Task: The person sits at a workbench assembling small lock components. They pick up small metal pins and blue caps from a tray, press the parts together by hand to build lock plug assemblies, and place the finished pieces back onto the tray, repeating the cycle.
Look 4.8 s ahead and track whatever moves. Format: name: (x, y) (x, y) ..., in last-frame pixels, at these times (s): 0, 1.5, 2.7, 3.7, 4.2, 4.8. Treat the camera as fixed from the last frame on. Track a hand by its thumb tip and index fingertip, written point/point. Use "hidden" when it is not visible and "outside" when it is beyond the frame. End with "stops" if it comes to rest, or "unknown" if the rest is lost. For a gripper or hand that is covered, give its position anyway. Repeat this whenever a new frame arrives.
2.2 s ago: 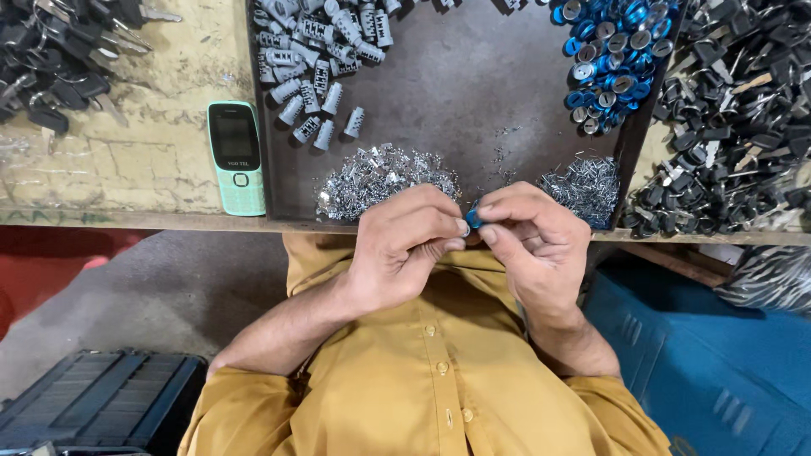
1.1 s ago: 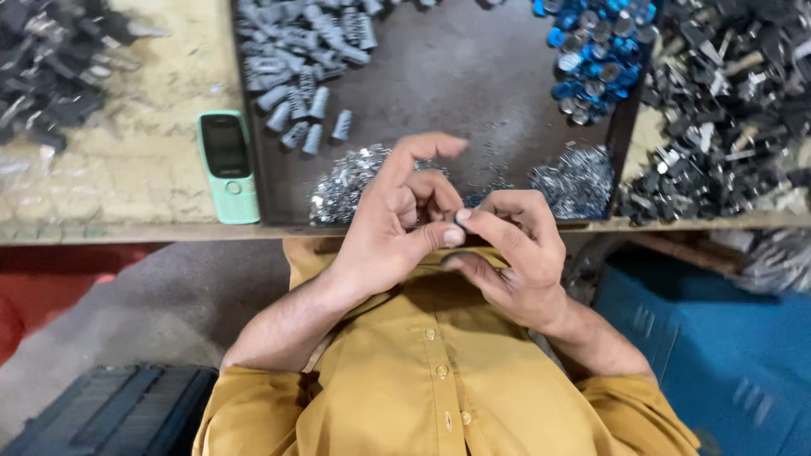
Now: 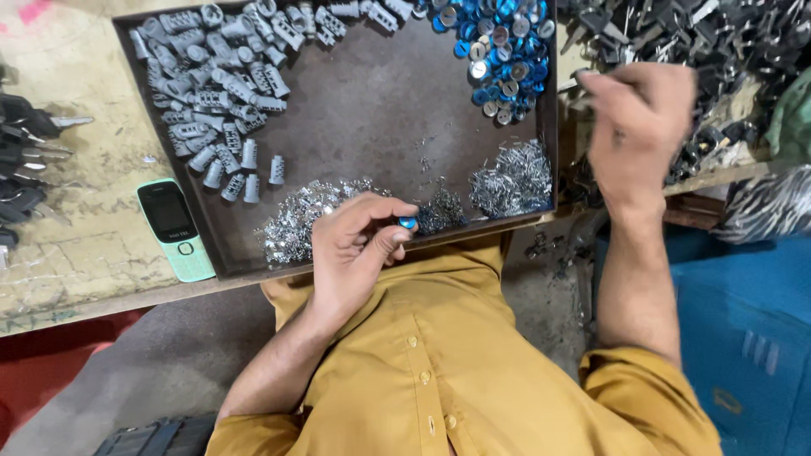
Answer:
grey lock plug with blue cap: (405, 224) (378, 239) (413, 265) (376, 253) (348, 114) (348, 114)
black-headed keys on a ring: (583, 81) (410, 227) (445, 222) (403, 246) (391, 93) (391, 93)
left hand: (407, 228)/(411, 210) (388, 246)/(378, 228) (397, 260)/(419, 255) (388, 264)/(369, 232) (324, 231)/(314, 223) (367, 256)/(365, 248)
right hand: (610, 92)/(599, 79) (433, 228)/(410, 207) (386, 292)/(417, 249) (392, 238)/(371, 203) (394, 165)/(368, 166) (407, 223)/(404, 219)

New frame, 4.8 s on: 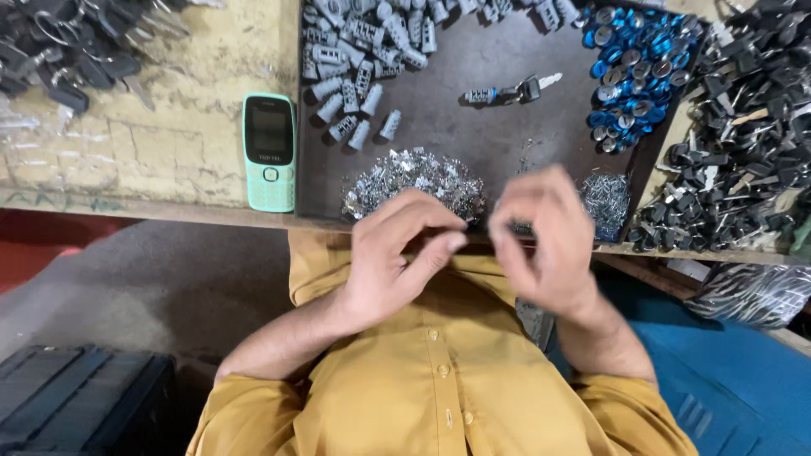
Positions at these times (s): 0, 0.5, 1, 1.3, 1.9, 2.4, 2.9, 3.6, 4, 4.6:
left hand: (454, 239)/(452, 231) (451, 251)/(447, 247) (426, 230)/(423, 231) (437, 226)/(430, 229) (474, 230)/(466, 230) (478, 235)/(472, 235) (475, 235)/(468, 239) (471, 239)/(467, 239) (470, 241)/(466, 240) (505, 232)/(503, 239)
right hand: (495, 219)/(502, 214) (476, 242)/(490, 223) (487, 188)/(479, 173) (490, 163)/(495, 154) (485, 230)/(497, 224) (491, 232)/(503, 226) (519, 224)/(527, 204) (585, 223)/(593, 214) (608, 215)/(611, 203) (515, 241)/(531, 239)

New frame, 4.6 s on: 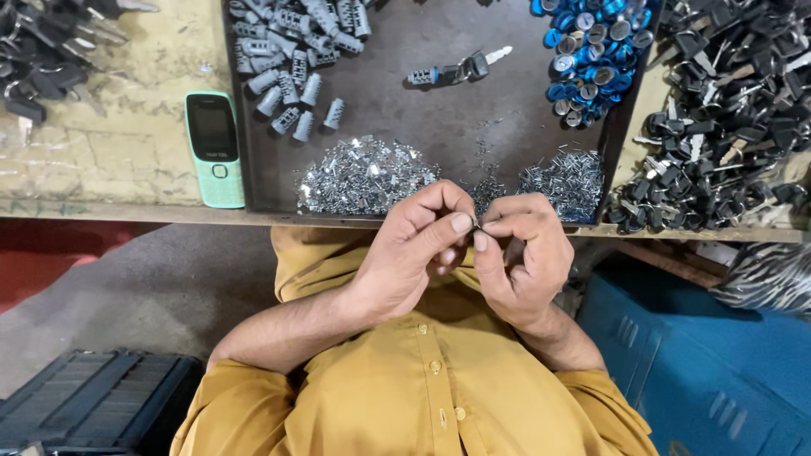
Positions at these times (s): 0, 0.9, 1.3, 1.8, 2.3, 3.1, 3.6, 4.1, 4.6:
grey slotted lock plug: hidden hidden hidden hidden (381, 137) (451, 204) (448, 216) (444, 224) (442, 222)
left hand: (466, 218)/(465, 225) (466, 223)/(460, 226) (442, 216)/(433, 221) (395, 222)/(385, 227) (363, 189)/(362, 192) (415, 220)/(411, 220) (420, 217)/(416, 220) (429, 230)/(416, 222) (430, 222)/(416, 222)
right hand: (479, 227)/(495, 224) (477, 224)/(491, 222) (484, 164)/(496, 150) (365, 87)/(363, 63) (432, 150)/(415, 129) (456, 211)/(470, 197) (457, 210)/(444, 198) (458, 210)/(443, 203) (450, 211)/(446, 201)

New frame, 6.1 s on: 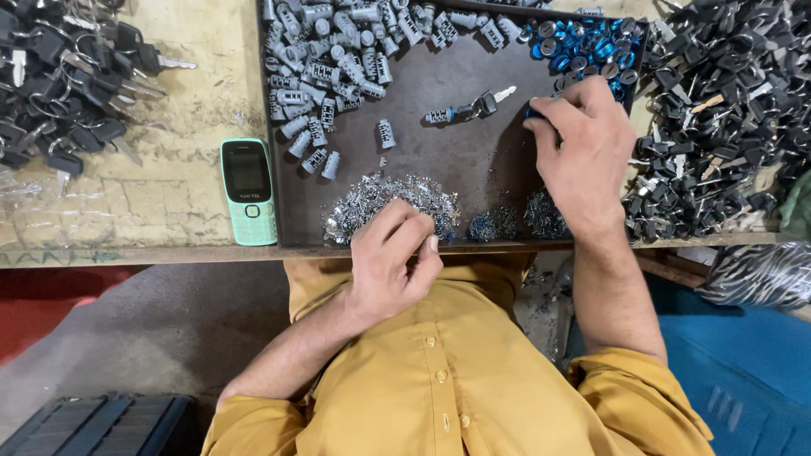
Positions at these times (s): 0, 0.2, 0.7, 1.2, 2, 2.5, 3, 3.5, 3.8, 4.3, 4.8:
grey lock plug with blue cap: (440, 117) (440, 117) (440, 117) (440, 117) (440, 117) (437, 182) hidden hidden hidden hidden hidden
black-headed keys on a ring: (483, 105) (483, 105) (483, 105) (483, 105) (483, 105) (478, 202) (464, 251) (452, 229) (472, 230) (500, 237) (477, 258)
grey slotted lock plug: hidden hidden (456, 251) (453, 247) (419, 233) (396, 220) (439, 240) (424, 245) (402, 239) (441, 264) (430, 251)
blue lock cap: (533, 111) (553, 125) (467, 237) (462, 241) (426, 232) (405, 219) (447, 238) (435, 245) (412, 238) (446, 265) (438, 254)
left hand: (431, 236)/(430, 229) (436, 238)/(434, 231) (457, 260)/(452, 250) (452, 261)/(446, 253) (423, 237)/(429, 226) (406, 231)/(408, 212) (417, 260)/(434, 238) (438, 254)/(437, 228) (418, 248)/(417, 230) (433, 257)/(449, 259) (437, 257)/(441, 246)
right hand: (541, 117)/(542, 106) (556, 131)/(550, 120) (472, 245)/(475, 223) (470, 251)/(469, 229) (471, 211)/(484, 155) (476, 203)/(481, 185) (454, 253)/(458, 231) (450, 240)/(438, 200) (472, 232)/(453, 207) (431, 279)/(453, 246) (460, 265)/(461, 231)

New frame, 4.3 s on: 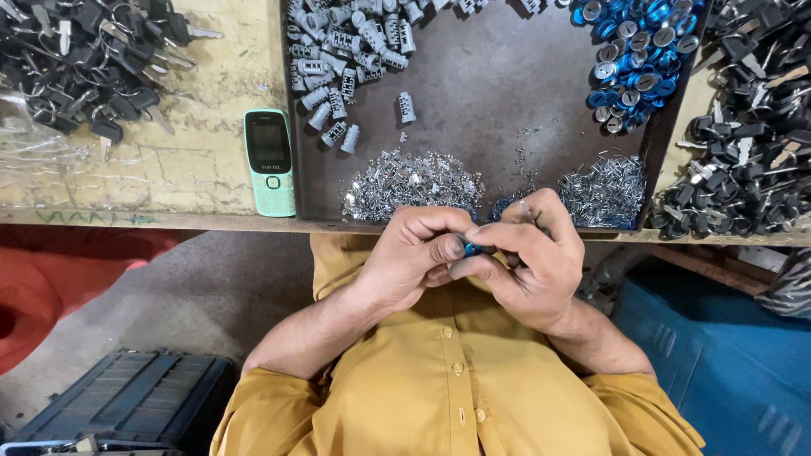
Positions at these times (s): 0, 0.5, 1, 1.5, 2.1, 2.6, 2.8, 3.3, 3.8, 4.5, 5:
black-headed keys on a ring: (530, 222) (503, 242) (481, 225) hidden hidden hidden hidden hidden hidden hidden hidden
grey slotted lock plug: (465, 247) (453, 232) (434, 221) hidden hidden hidden hidden hidden hidden hidden hidden
blue lock cap: (470, 248) (462, 236) (446, 221) hidden hidden hidden hidden hidden hidden hidden hidden
left hand: (456, 239)/(474, 242) (460, 239)/(466, 228) (451, 251)/(435, 209) (396, 210)/(397, 198) (400, 203)/(396, 191) (459, 255)/(456, 249) (462, 249)/(453, 243) (462, 232)/(451, 230) (460, 231)/(451, 230) (500, 224)/(493, 225) (502, 231)/(493, 230)
right hand: (453, 262)/(478, 229) (485, 249)/(488, 214) (469, 251)/(461, 204) (549, 123)/(571, 44) (426, 142)/(418, 131) (462, 255)/(475, 246) (496, 228)/(511, 208) (568, 138)/(571, 124) (564, 136)/(568, 123) (522, 223)/(522, 220) (520, 233)/(522, 224)

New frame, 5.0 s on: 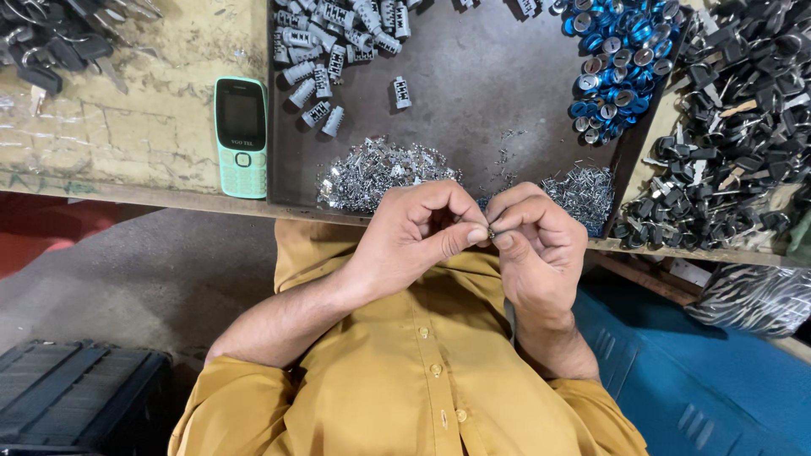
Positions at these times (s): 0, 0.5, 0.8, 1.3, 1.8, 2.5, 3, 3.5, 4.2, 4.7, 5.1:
grey slotted lock plug: (402, 92) (402, 92) (402, 92) (402, 92) (402, 92) (402, 92) (402, 92) (402, 92) (402, 92) (451, 191) (472, 224)
left hand: (482, 231)/(473, 230) (480, 240)/(475, 234) (477, 240)/(470, 233) (473, 235)/(469, 236) (470, 245)/(464, 246) (491, 229)/(489, 234) (487, 233)/(481, 232) (490, 232)/(481, 232) (453, 219)/(442, 221) (434, 217)/(427, 216) (449, 226)/(442, 226)
right hand: (498, 235)/(500, 226) (495, 240)/(501, 230) (493, 237)/(500, 229) (582, 220)/(590, 206) (604, 206)/(612, 212) (498, 238)/(516, 236) (489, 242)/(506, 240) (491, 242)/(507, 240) (452, 129)/(461, 96) (461, 199)/(459, 171) (465, 222)/(480, 203)

